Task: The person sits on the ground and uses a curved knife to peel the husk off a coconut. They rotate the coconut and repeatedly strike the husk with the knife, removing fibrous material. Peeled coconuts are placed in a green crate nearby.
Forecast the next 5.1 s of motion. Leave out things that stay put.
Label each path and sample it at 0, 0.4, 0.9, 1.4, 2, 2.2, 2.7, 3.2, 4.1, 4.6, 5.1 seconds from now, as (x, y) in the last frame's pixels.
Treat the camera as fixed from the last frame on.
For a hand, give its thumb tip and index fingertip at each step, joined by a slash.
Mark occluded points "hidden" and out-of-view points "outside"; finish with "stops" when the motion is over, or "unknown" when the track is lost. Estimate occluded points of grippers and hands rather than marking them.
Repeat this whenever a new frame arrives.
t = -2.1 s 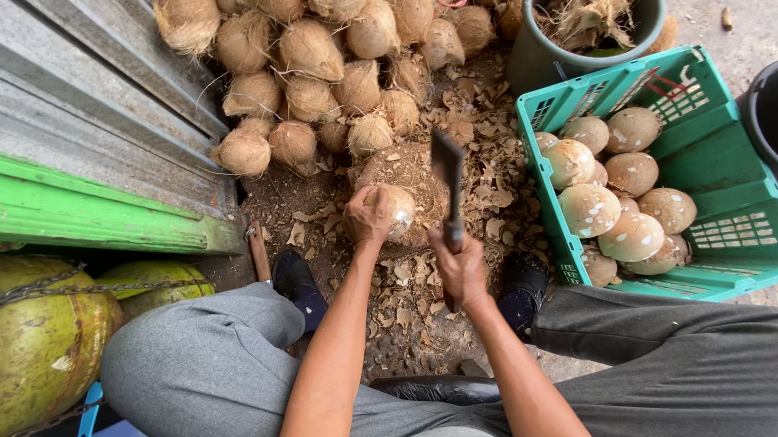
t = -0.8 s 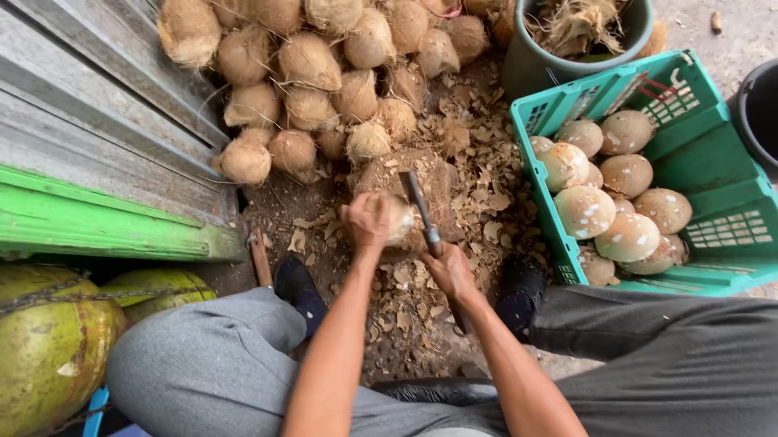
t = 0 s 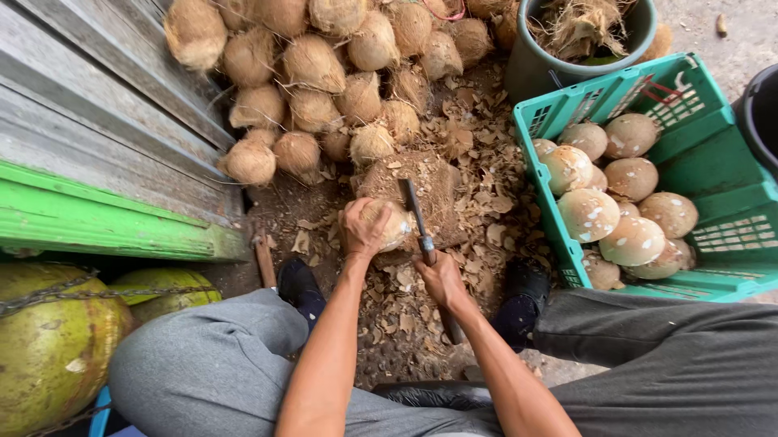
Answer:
pale partly peeled coconut: (383, 226) (386, 208) (394, 216) (392, 219) (389, 213) (391, 214) (395, 212) (394, 214) (399, 211) (384, 221) (374, 221)
wooden-handled chopping knife: (428, 249) (425, 232) (438, 233) (432, 243) (435, 236) (439, 242) (434, 230) (433, 234) (442, 226) (445, 242) (435, 252)
left hand: (391, 207)/(377, 205) (402, 204)/(383, 192) (392, 193)/(385, 194) (393, 201)/(383, 201) (386, 203)/(379, 197) (386, 207)/(375, 198) (394, 189)/(378, 196) (392, 187)/(381, 199) (396, 194)/(385, 196) (386, 199)/(382, 201) (379, 205)/(364, 203)
right hand: (414, 257)/(427, 273) (418, 245)/(427, 261) (434, 243)/(435, 260) (427, 247)/(432, 268) (433, 253)/(434, 262) (430, 258)/(441, 269) (427, 244)/(436, 260) (427, 244)/(431, 260) (429, 240)/(446, 259) (436, 257)/(447, 268) (420, 266)/(435, 273)

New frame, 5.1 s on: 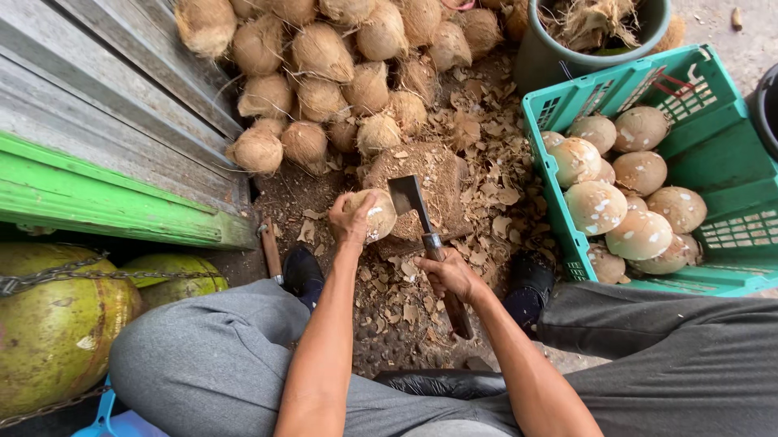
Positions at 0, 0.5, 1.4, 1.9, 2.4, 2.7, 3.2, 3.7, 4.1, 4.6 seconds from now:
pale partly peeled coconut: (371, 215) (378, 210) (383, 210) (381, 208) (381, 214) (382, 206) (383, 207) (388, 213) (384, 207) (390, 209)
wooden-handled chopping knife: (432, 245) (442, 218) (453, 208) (428, 227) (425, 233) (427, 227) (430, 230) (431, 239) (433, 230) (429, 233)
left hand: (376, 199)/(360, 198) (372, 184)/(371, 194) (372, 189)/(372, 198) (372, 188)/(371, 195) (375, 180)/(370, 195) (377, 182)/(370, 191) (375, 181)/(369, 188) (382, 188)/(377, 189) (379, 183)/(378, 191) (379, 180)/(378, 187)
right hand: (417, 259)/(432, 267) (427, 236)/(441, 253) (422, 228)/(430, 253) (415, 234)/(422, 256) (410, 238)/(425, 257) (415, 241)/(419, 255) (415, 238)/(428, 255) (414, 247)/(422, 260) (420, 243)/(423, 258) (416, 240)/(430, 262)

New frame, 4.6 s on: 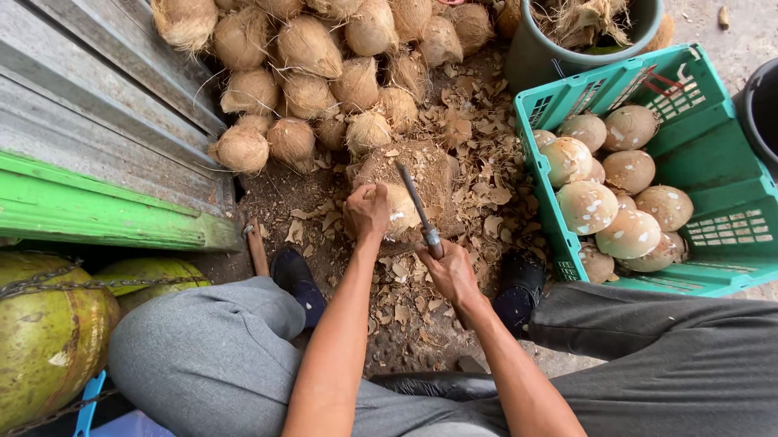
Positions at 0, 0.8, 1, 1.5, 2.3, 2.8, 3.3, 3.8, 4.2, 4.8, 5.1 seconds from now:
wooden-handled chopping knife: (430, 235) (438, 237) (452, 221) (432, 239) (434, 234) (436, 239) (429, 234) (431, 230) (445, 228) (435, 233) (438, 238)
left hand: (379, 180)/(377, 187) (379, 188)/(379, 198) (380, 188)/(383, 196) (386, 184)/(362, 183) (389, 187)/(373, 186) (371, 189)/(369, 190) (380, 186)/(374, 194) (382, 188)/(377, 201) (376, 182)/(378, 200) (373, 184)/(376, 191) (378, 179)/(382, 190)
right hand: (417, 243)/(431, 265) (429, 248)/(436, 261) (434, 232)/(448, 251) (421, 254)/(425, 265) (423, 243)/(427, 256) (421, 251)/(437, 263) (423, 242)/(427, 260) (420, 238)/(434, 260) (427, 238)/(441, 255) (429, 245)/(433, 260) (421, 242)/(432, 261)

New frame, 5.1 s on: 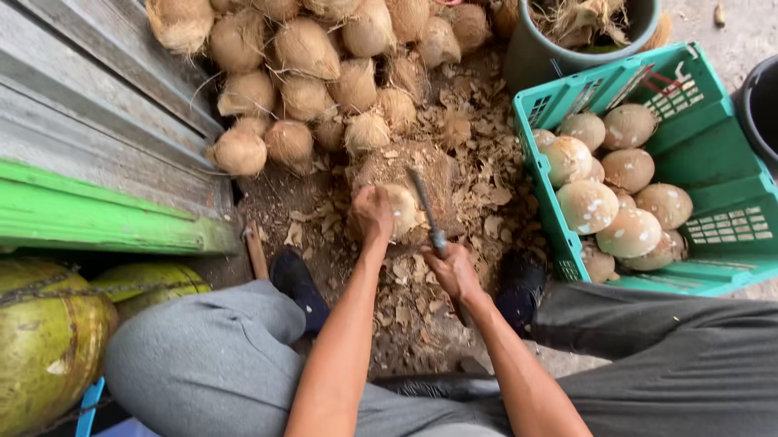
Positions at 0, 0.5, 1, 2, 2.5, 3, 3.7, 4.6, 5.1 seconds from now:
wooden-handled chopping knife: (438, 238) (449, 240) (438, 228) (435, 234) (444, 244) (450, 220) (446, 211) (435, 235) (444, 217)
left hand: (377, 180)/(381, 191) (380, 185)/(383, 196) (385, 189)/(383, 201) (385, 195)/(373, 188) (379, 194)/(363, 187) (380, 194)/(373, 195) (385, 194)/(373, 196) (369, 191)/(367, 197) (370, 195)/(367, 196)

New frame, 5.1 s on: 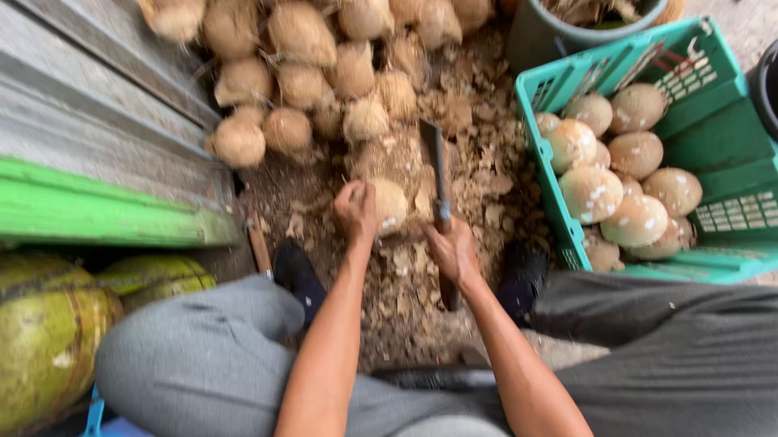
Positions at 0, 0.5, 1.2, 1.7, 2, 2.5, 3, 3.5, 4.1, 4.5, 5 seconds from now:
pale partly peeled coconut: (381, 206) (379, 209) (380, 208) (346, 218) (344, 216) (384, 207) (383, 204) (379, 195) (381, 195) (381, 193) (383, 186)
wooden-handled chopping knife: (442, 210) (436, 222) (429, 233) (415, 246) (464, 213) (431, 232) (438, 231) (433, 217) (432, 212) (435, 208) (444, 192)
left hand: (368, 187)/(365, 188) (367, 186)/(364, 195) (369, 184)/(363, 187) (331, 193)/(315, 196) (337, 196)/(328, 200) (384, 183)/(373, 180) (377, 179)/(366, 175) (366, 169)/(368, 187) stops
right hand: (424, 232)/(432, 245) (418, 230)/(427, 252) (414, 246)/(413, 250) (407, 259)/(419, 269) (453, 227)/(454, 232) (418, 235)/(425, 239) (420, 237)/(425, 233) (419, 226)/(433, 244) (415, 222)/(428, 244) (417, 219)/(430, 242) (421, 217)/(427, 236)

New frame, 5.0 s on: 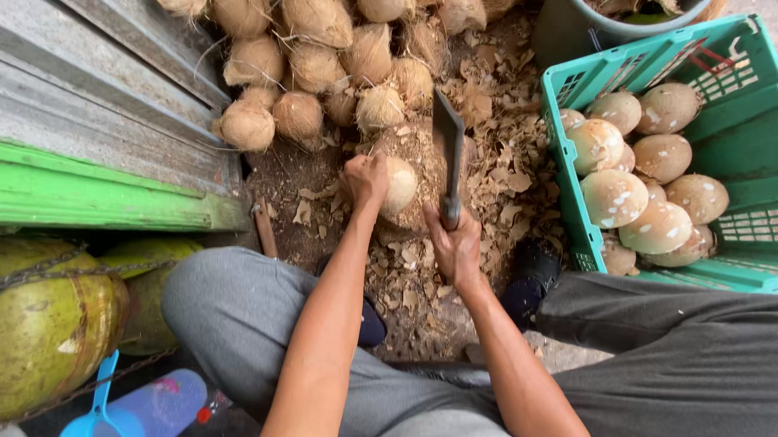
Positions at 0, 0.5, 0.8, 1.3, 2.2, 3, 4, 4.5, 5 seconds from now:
pale partly peeled coconut: (389, 185) (379, 192) (382, 203) (383, 202) (389, 192) (399, 201) (398, 194) (400, 204) (397, 202)
wooden-handled chopping knife: (451, 192) (426, 223) (437, 230) (434, 239) (440, 210) (445, 219) (450, 217) (453, 227) (456, 217)
left hand: (375, 164)/(372, 182) (371, 173)/(374, 187) (380, 175)/(367, 191) (372, 172)/(373, 180) (383, 169)/(381, 183) (398, 171)/(380, 189) (385, 170)/(386, 186) stops
right hand: (427, 217)/(433, 237) (420, 236)/(425, 250) (419, 239)/(432, 252) (422, 246)/(433, 261) (424, 226)/(435, 247) (427, 232)/(442, 254) (434, 233)/(446, 255) stops

